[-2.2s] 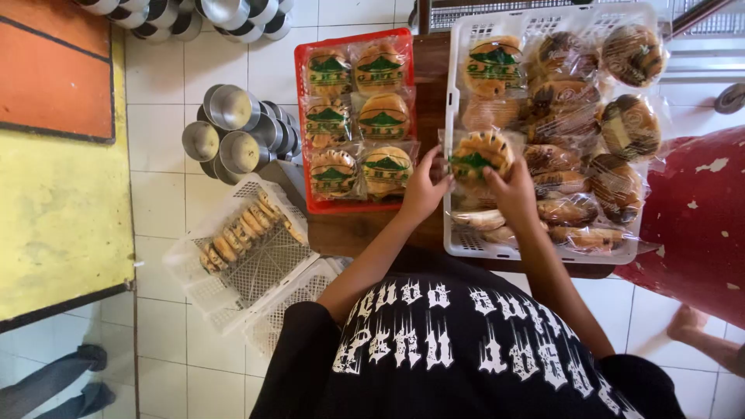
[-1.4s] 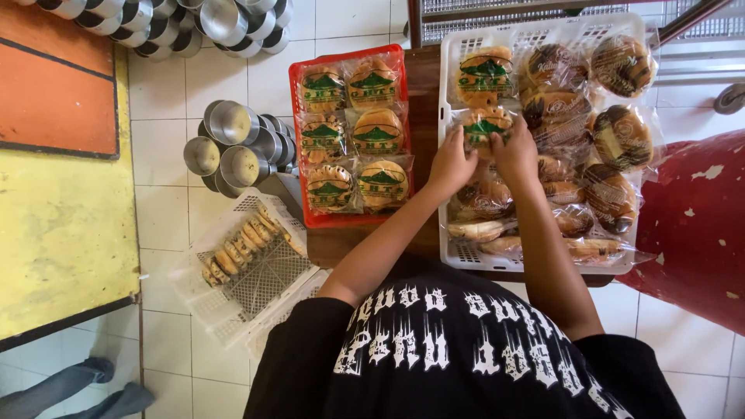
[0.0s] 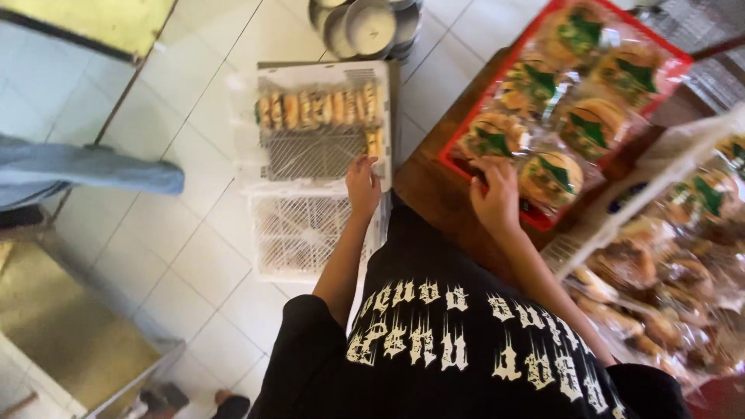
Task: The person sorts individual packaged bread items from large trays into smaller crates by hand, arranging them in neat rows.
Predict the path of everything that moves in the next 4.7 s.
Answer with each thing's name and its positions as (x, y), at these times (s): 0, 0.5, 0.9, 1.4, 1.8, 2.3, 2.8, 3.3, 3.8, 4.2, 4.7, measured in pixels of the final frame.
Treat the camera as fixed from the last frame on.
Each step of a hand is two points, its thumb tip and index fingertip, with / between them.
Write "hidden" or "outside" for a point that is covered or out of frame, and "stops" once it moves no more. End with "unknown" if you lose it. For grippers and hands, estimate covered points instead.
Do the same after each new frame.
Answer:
wrapped golden bun with green label: (371, 143) (371, 130) (366, 129) (347, 140) (535, 169) (664, 264) (686, 231) (690, 227) (684, 225) (705, 233) (671, 238)
left hand: (373, 176)/(375, 158) (375, 151)/(377, 143) (377, 125)/(362, 124) (348, 137)/(342, 140) (492, 150)/(495, 152) (644, 241)/(628, 251) (655, 249)/(676, 219) (647, 249)/(670, 220) (649, 250)/(672, 223) stops
right hand: (477, 179)/(475, 163) (403, 180)/(398, 170) (416, 195)/(412, 186) (432, 196)/(430, 186) (525, 213)/(577, 188) (679, 276)/(676, 267) (706, 235)/(698, 240) (717, 231)/(718, 222) (712, 229)/(706, 220) (743, 241)/(728, 231) (721, 241)/(713, 240)

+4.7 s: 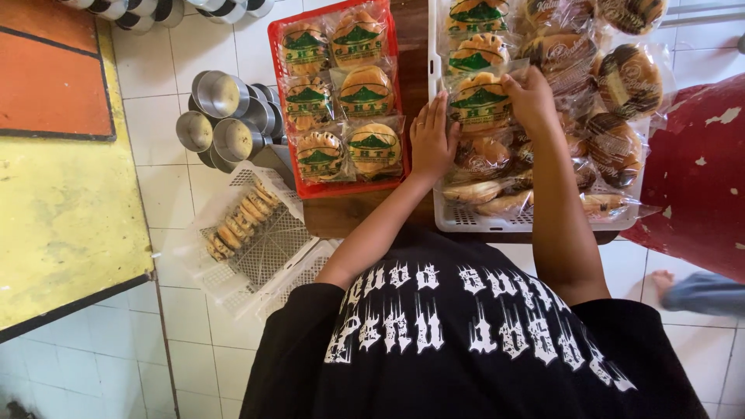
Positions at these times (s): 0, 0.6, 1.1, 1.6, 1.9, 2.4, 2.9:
wrapped golden bun with green label: (481, 101) (481, 102) (489, 102) (500, 96) (499, 92) stops
left hand: (457, 122)/(443, 93) (457, 127)/(444, 96) (360, 150)/(352, 130) (292, 189)/(283, 178) (288, 206)/(278, 193) (303, 224)/(292, 217) (340, 254)/(342, 256)
right hand: (504, 75)/(509, 77) (514, 84)/(542, 54) (512, 92)/(537, 68) (513, 68)/(543, 51) (521, 73)/(557, 50) (535, 92)/(547, 69) (519, 92)/(524, 76)

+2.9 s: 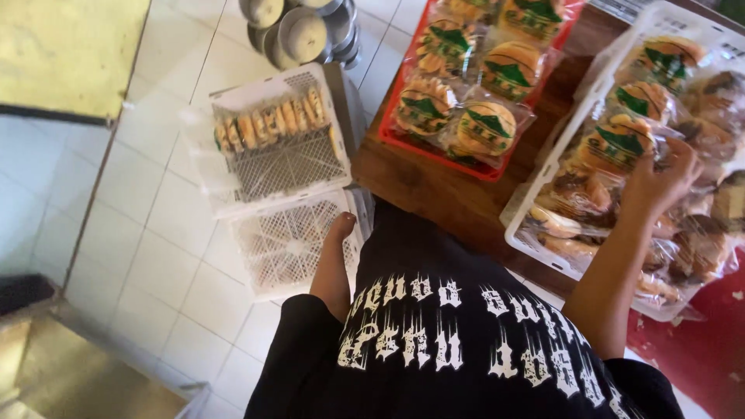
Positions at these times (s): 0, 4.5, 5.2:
wrapped pale bun with green label: (485, 129) (485, 129) (504, 142)
left hand: (356, 216)/(354, 218) (292, 392)/(315, 386) (274, 305)/(287, 303)
right hand: (649, 158)/(667, 146) (548, 133)/(560, 129) (551, 135)/(562, 127)

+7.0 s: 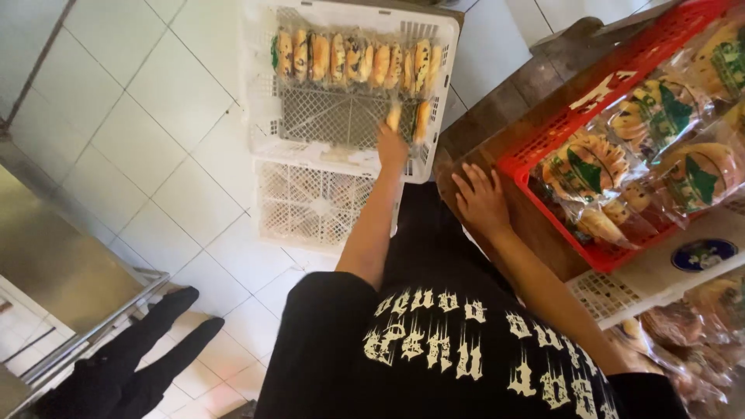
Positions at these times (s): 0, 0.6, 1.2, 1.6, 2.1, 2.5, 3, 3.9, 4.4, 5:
wrapped ridged chocolate bun with green label: (585, 169) (585, 169) (585, 169) (584, 165) (584, 188) (446, 192) (399, 149) (394, 130) (382, 130) (382, 130)
wrapped chocolate-chip bun with green label: (658, 113) (658, 113) (658, 113) (658, 113) (658, 113) (658, 113) (658, 113) (658, 113) (658, 113) (616, 125)
left hand: (396, 128)/(378, 119) (417, 132)/(394, 122) (544, 152)/(555, 125) (556, 147)/(549, 129) (555, 168)/(551, 144) (429, 208)/(431, 197) (391, 168)/(381, 150) (402, 140)/(393, 129) (446, 161)/(443, 146) (583, 145)/(581, 122)
right hand: (459, 195)/(458, 174) (457, 202)/(453, 180) (451, 194)/(452, 179) (599, 183)/(618, 174) (618, 190)/(606, 186) (460, 212)/(459, 212) (405, 173)/(412, 176) (398, 181)/(398, 171) (464, 225)/(456, 216) (595, 274)/(587, 264)

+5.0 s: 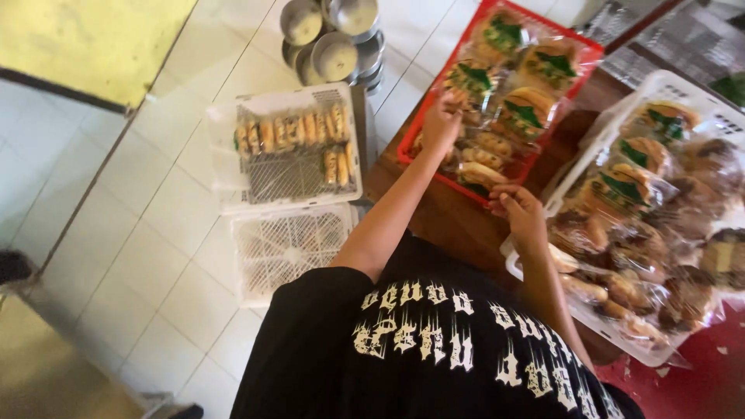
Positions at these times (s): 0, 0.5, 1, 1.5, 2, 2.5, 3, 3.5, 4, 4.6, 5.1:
wrapped chocolate-chip bun with green label: (469, 85) (469, 75) (375, 117) (339, 172) (330, 152) (334, 158) (304, 160) stops
wrapped smooth bun with green label: (525, 113) (525, 113) (525, 113) (525, 113) (525, 113) (525, 113) (525, 113) (509, 104) (513, 94) (407, 124) (309, 162)
left hand: (464, 113)/(457, 99) (454, 91)/(446, 72) (349, 121)/(340, 109) (330, 168)/(330, 163) (324, 157)/(321, 157) (339, 170)/(335, 157) (369, 124)/(362, 108) (476, 107)/(474, 90) (505, 103)/(498, 75) (388, 120)/(388, 104) (292, 161)/(297, 163)
right hand: (504, 194)/(496, 189) (512, 207)/(504, 203) (440, 169)/(435, 165) (342, 172)/(345, 172) (331, 167)/(335, 160) (356, 187)/(349, 182) (400, 172)/(393, 169) (508, 139)/(520, 127) (508, 132)/(523, 115) (432, 123)/(428, 126) (311, 161)/(315, 160)

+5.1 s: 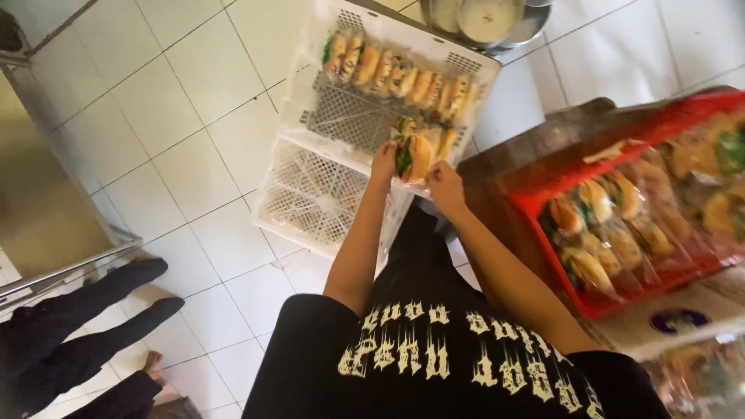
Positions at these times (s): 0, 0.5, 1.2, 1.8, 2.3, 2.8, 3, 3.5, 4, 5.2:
wrapped golden bun with green label: outside outside outside outside (725, 371) (728, 378) outside (678, 308) (485, 151) (400, 126)
wrapped smooth bun with green label: (414, 157) (403, 136) (395, 143) stops
left hand: (394, 143)/(397, 144) (406, 143)/(395, 127) (496, 171)/(505, 158) (672, 347)/(701, 338) (668, 336)/(697, 308) (693, 356)/(690, 328) (702, 360)/(704, 338) (627, 269)/(628, 247) (456, 147)/(456, 134) (404, 122)/(387, 117)
right hand: (427, 172)/(431, 172) (406, 170)/(408, 155) (521, 234)/(518, 219) (697, 384)/(710, 383) (688, 363)/(709, 367) (692, 374)/(712, 375) (710, 390)/(734, 396) (673, 319)/(673, 311) (498, 176)/(503, 176) (434, 179)/(432, 174)

